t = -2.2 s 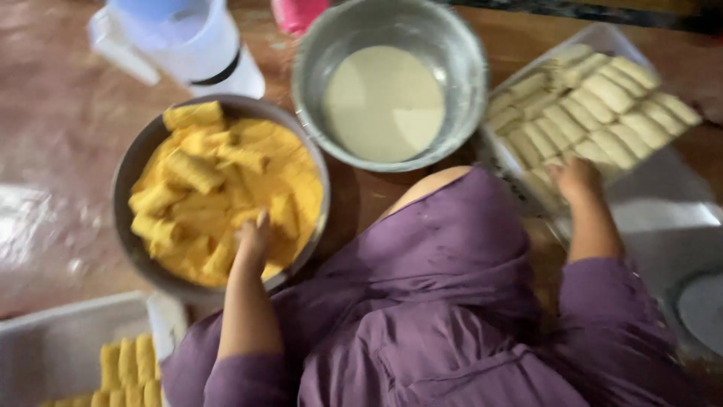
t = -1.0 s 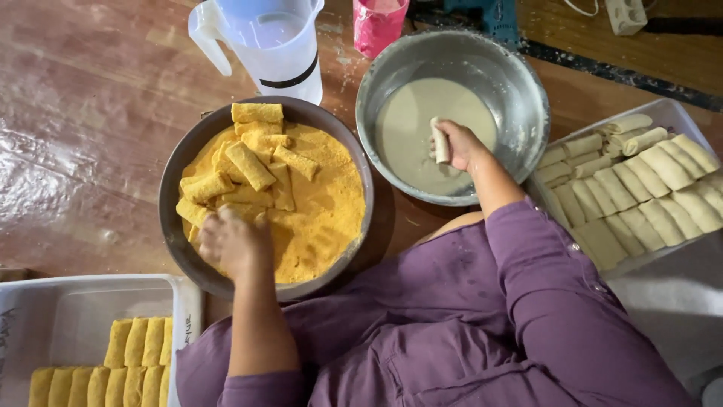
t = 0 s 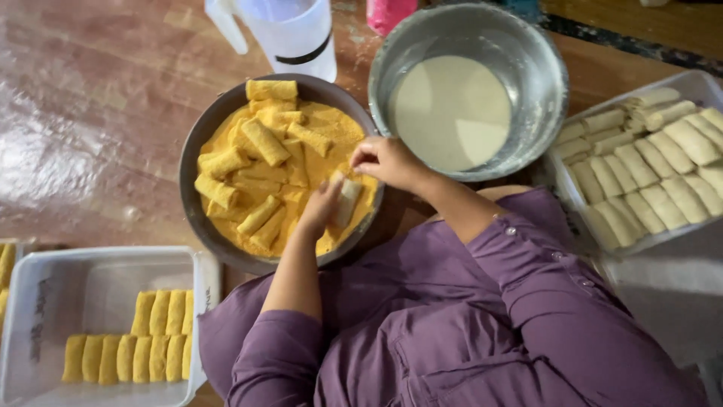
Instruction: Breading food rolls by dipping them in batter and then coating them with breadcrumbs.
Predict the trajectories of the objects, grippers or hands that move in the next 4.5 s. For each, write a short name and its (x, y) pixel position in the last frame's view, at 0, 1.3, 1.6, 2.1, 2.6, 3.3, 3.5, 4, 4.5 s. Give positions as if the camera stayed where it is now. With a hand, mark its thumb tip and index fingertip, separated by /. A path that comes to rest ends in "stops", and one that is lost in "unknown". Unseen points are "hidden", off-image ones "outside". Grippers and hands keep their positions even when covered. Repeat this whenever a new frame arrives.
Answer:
food roll: (346, 203) (339, 192) (338, 197) (320, 183) (225, 183) (237, 188) stops
food roll: hidden (577, 132) (468, 97) (445, 117) (468, 86) (368, 186) (358, 190) (343, 195) (334, 209)
food roll: hidden hidden hidden hidden hidden hidden hidden (626, 157) (501, 82)
left hand: (344, 180)/(340, 190) (327, 178)/(324, 179) (355, 201)/(331, 198) (333, 181)/(324, 179) (269, 172)/(213, 185) (342, 173)/(336, 186) (364, 199)/(352, 187) (322, 187)/(320, 189) (352, 195)/(327, 194)
right hand: (356, 171)/(354, 164) (567, 129)/(577, 115) (463, 93)/(468, 88) (442, 103)/(438, 105) (460, 87)/(467, 68) (367, 166)/(367, 162) (488, 110)/(487, 102) (611, 161)/(638, 164) (500, 77)/(505, 71)

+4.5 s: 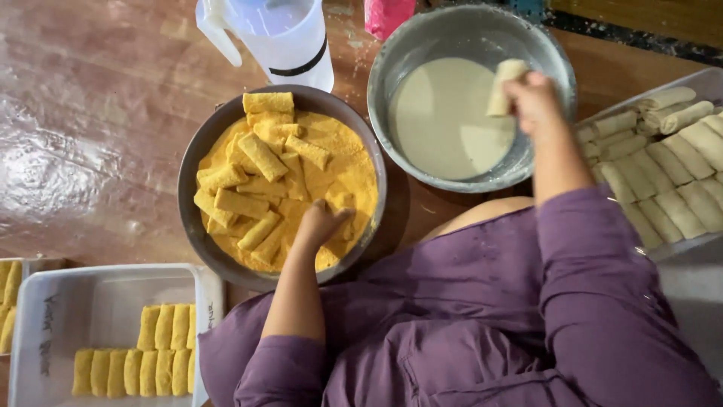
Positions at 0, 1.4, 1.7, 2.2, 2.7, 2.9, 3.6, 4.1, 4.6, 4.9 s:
food roll: (337, 224) (270, 202) stops
food roll: (506, 88) (405, 141) (348, 206) (348, 206) (341, 217) (351, 208) (282, 239) (286, 254) stops
food roll: hidden hidden hidden hidden (695, 171) (561, 101) (449, 116) (470, 111) (356, 201) (346, 194)
left hand: (355, 212)/(330, 210) (355, 218)/(347, 201) (330, 181)/(329, 194) (347, 192)/(330, 199) (355, 206)/(340, 203) (353, 223)/(335, 193) (317, 244)/(301, 226) (355, 213)/(336, 202) (359, 199)/(342, 192) (351, 204)/(332, 189)
right hand: (505, 86)/(510, 79) (407, 151)/(400, 133) (355, 183)/(356, 178) (703, 171)/(700, 173) (704, 162)/outside (561, 99)/(570, 88) (445, 103)/(443, 101) (461, 128)/(467, 100) (365, 176)/(366, 169) (553, 127)/(555, 119)

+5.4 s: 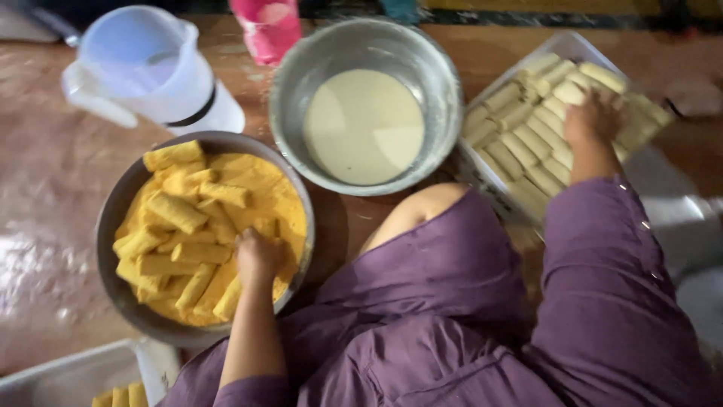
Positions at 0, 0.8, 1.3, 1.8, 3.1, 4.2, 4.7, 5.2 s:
food roll: (265, 231) (279, 236) (196, 281) (205, 287) stops
food roll: (574, 96) (378, 115) (356, 122) (371, 114) (261, 230) (224, 234) (128, 260) (128, 260)
food roll: hidden hidden hidden hidden (564, 153) (336, 123) (340, 114) (284, 235)
left hand: (283, 241)/(259, 234) (290, 248)/(271, 235) (219, 280)/(204, 270) (294, 241)/(276, 225) (255, 223)/(253, 221) (224, 237)/(192, 219) (254, 234)/(224, 218) (285, 238)/(275, 230)
right hand: (569, 106)/(590, 94) (372, 114)/(376, 108) (340, 112)/(342, 111) (364, 137)/(365, 111) (549, 159)/(572, 150) (319, 119)/(327, 111) (341, 131)/(346, 101) (288, 175)/(283, 168)

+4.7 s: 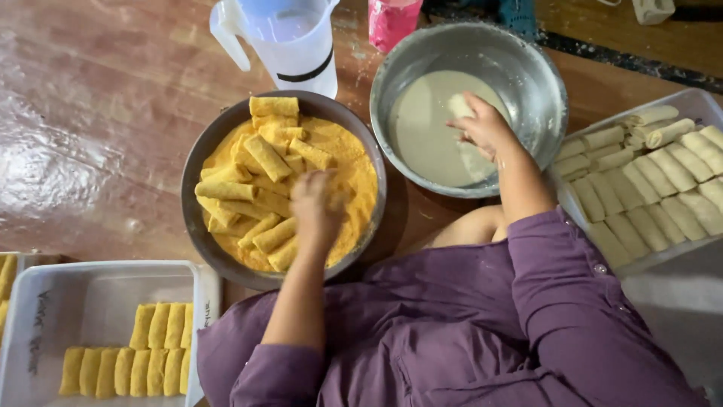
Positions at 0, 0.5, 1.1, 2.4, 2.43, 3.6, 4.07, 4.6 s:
food roll: (461, 110) (366, 209) (348, 202) (284, 224) (284, 224) hidden hidden hidden
food roll: hidden hidden (657, 165) (455, 123) (455, 118) (344, 191) (365, 193) (361, 194)
food roll: hidden hidden hidden hidden hidden hidden (654, 172) (601, 110)
left hand: (340, 200)/(319, 177) (366, 212)/(355, 202) (329, 196)/(321, 189) (321, 219)/(302, 193) (328, 213)/(313, 188) (365, 205)/(344, 191) (351, 193)/(355, 171) (366, 201)/(351, 183)
right hand: (456, 126)/(466, 99) (403, 152)/(400, 144) (655, 175)/(665, 159) (444, 108)/(444, 114) (442, 103)/(445, 106) (455, 148)/(454, 136) (648, 178)/(657, 167) (594, 108)/(611, 100)

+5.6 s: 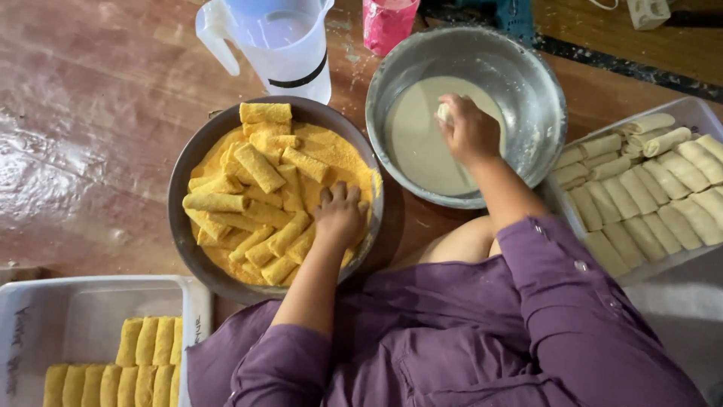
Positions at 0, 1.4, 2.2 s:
food roll: (445, 114) (358, 193) (351, 200)
food roll: hidden (623, 192) (470, 129)
left hand: (369, 208)/(353, 200) (344, 184)/(342, 185) (356, 195)/(343, 199)
right hand: (443, 126)/(453, 115) (616, 186)/(622, 190) (467, 133)/(471, 125)

